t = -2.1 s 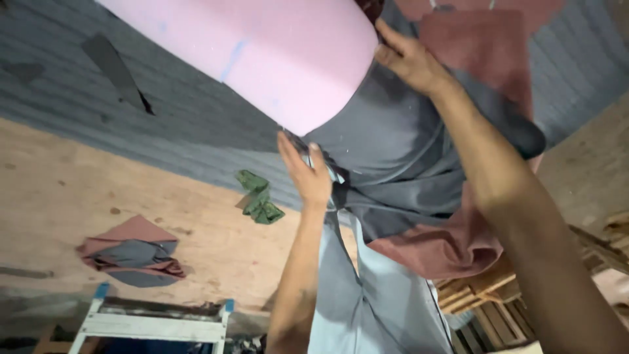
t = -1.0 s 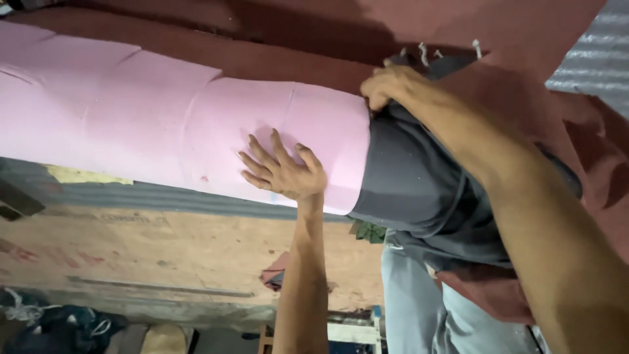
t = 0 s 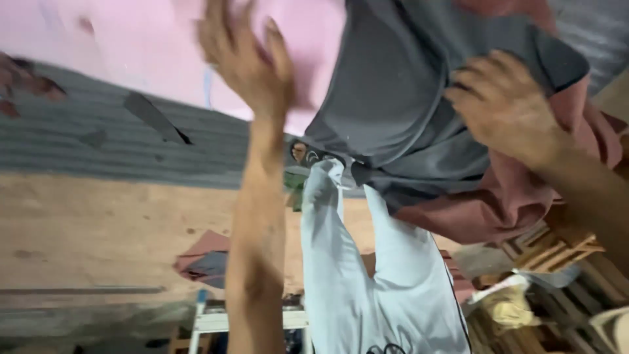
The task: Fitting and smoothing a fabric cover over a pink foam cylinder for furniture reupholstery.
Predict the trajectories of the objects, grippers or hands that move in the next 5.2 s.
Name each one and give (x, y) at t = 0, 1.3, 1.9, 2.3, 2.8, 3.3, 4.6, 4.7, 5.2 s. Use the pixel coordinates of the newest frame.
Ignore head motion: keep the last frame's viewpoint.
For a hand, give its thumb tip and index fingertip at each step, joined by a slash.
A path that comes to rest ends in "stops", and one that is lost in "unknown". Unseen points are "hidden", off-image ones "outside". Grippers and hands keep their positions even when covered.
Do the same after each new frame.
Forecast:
dark gray and reddish fabric cover: (442, 118) (441, 133) (391, 146) (357, 142) (293, 146) (325, 104) (345, 132) (339, 135) (326, 130)
left hand: (270, 27)/(242, 4) (397, 177)/(382, 167) (357, 183)/(349, 177) (318, 182)/(311, 179) (232, 158)/(226, 158) (209, 108)/(200, 118) (395, 225)/(391, 207) (387, 210)/(370, 182) (308, 153)/(291, 147)
right hand: (457, 105)/(445, 91) (485, 126)/(460, 117) (421, 68)/(409, 64) (366, 48)/(315, 61) (297, 12)/(267, 9) outside (336, 98)/(331, 53) (341, 98)/(329, 51) (354, 49)/(341, 35)

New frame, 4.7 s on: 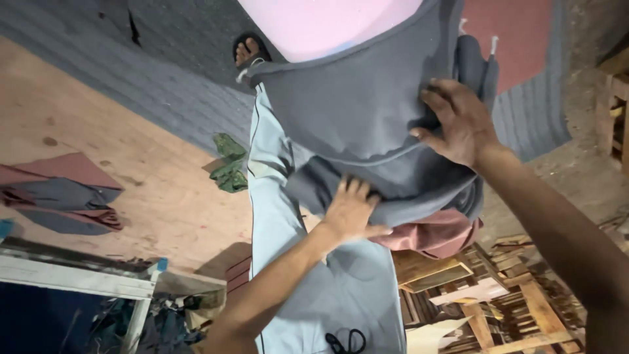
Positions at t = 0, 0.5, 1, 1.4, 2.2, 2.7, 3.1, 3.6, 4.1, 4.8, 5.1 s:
dark gray and reddish fabric cover: (383, 152) (388, 146) (386, 138) (380, 139) (393, 138) (378, 134) (378, 127) (372, 127) (369, 124) stops
left hand: (384, 229)/(375, 200) (357, 155)/(344, 141) (311, 64)/(290, 62) (320, 71)/(305, 63) (350, 52)/(333, 49) (352, 50)/(336, 55) (347, 43)/(334, 46) (331, 44)/(299, 67) (303, 61)/(287, 66) (304, 67)/(280, 74) (299, 67)/(265, 78)
right hand: (418, 130)/(431, 89) (452, 102)/(457, 88) outside (421, 8)/outside (406, 26)/(402, 19) (396, 34)/(390, 23) (390, 21)/(395, 19) (395, 16)/outside outside (421, 22)/(427, 15) (420, 8)/outside

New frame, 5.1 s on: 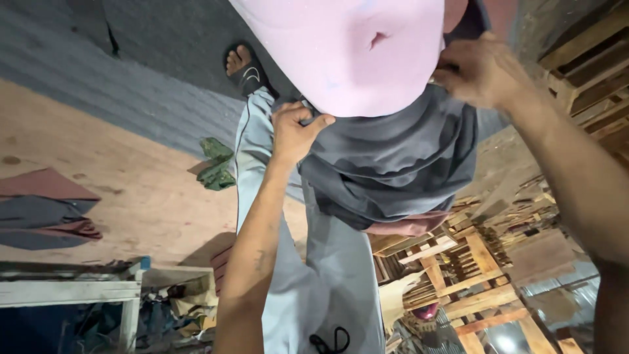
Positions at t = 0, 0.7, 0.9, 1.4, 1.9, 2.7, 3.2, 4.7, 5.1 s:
dark gray and reddish fabric cover: (393, 167) (400, 160) (402, 161) (436, 144) (487, 125) (458, 119) (477, 117) (336, 164) (338, 159)
left hand: (332, 119)/(301, 127) (339, 125)/(331, 113) (346, 133)/(337, 123) (375, 124)/(367, 113) (383, 107)/(370, 105) (379, 108)/(360, 92) (382, 106)/(372, 94) (326, 107)/(323, 86) (330, 82)/(335, 75)
right hand: (437, 77)/(449, 66) (466, 2)/(471, 5) (489, 20)/(491, 13) (456, 53)/(461, 34) (441, 64)/(444, 49) outside (462, 50)/(471, 38) (347, 153)/(339, 114) (332, 144)/(337, 109)

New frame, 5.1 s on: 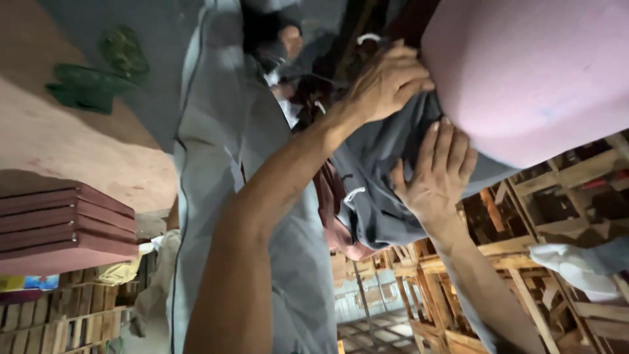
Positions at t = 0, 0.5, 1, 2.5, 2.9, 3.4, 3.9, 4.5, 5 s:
dark gray and reddish fabric cover: (383, 172) (388, 189) (403, 191) (540, 240) (578, 211) outside outside outside outside
left hand: (425, 84)/(427, 79) (419, 67)/(411, 40) unknown
right hand: (399, 155)/(436, 122) (399, 145)/(424, 115) (416, 147)/(431, 123) outside outside outside outside outside outside

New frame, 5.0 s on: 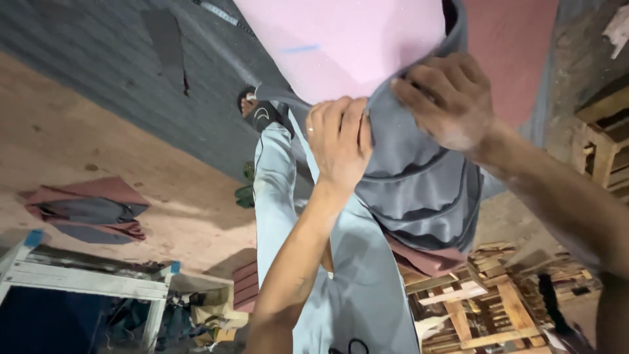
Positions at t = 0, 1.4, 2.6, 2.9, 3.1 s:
dark gray and reddish fabric cover: (418, 182) (433, 185) (424, 180) (416, 181) (415, 176)
left hand: (365, 111)/(363, 98) (373, 95)/(354, 99) (369, 90)/(357, 104) (369, 90)/(358, 112) (365, 89)/(350, 114)
right hand: (408, 97)/(399, 87) (413, 85)/(420, 72) (411, 76)/(418, 65) (417, 71)/(428, 62) (417, 66)/(440, 60)

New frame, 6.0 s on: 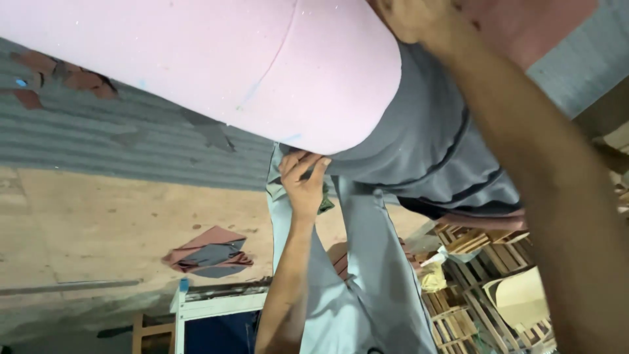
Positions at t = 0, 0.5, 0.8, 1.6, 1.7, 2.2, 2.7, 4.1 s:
dark gray and reddish fabric cover: (447, 143) (453, 130) (460, 120) (479, 93) (481, 94) (486, 134) (368, 210) (363, 202)
left hand: (329, 162)/(321, 154) (321, 164)/(311, 155) (377, 143)/(371, 124) (439, 103)/(415, 77) (440, 102)/(416, 75) (424, 112)/(412, 81) (321, 172)/(306, 164) (332, 153)/(323, 140)

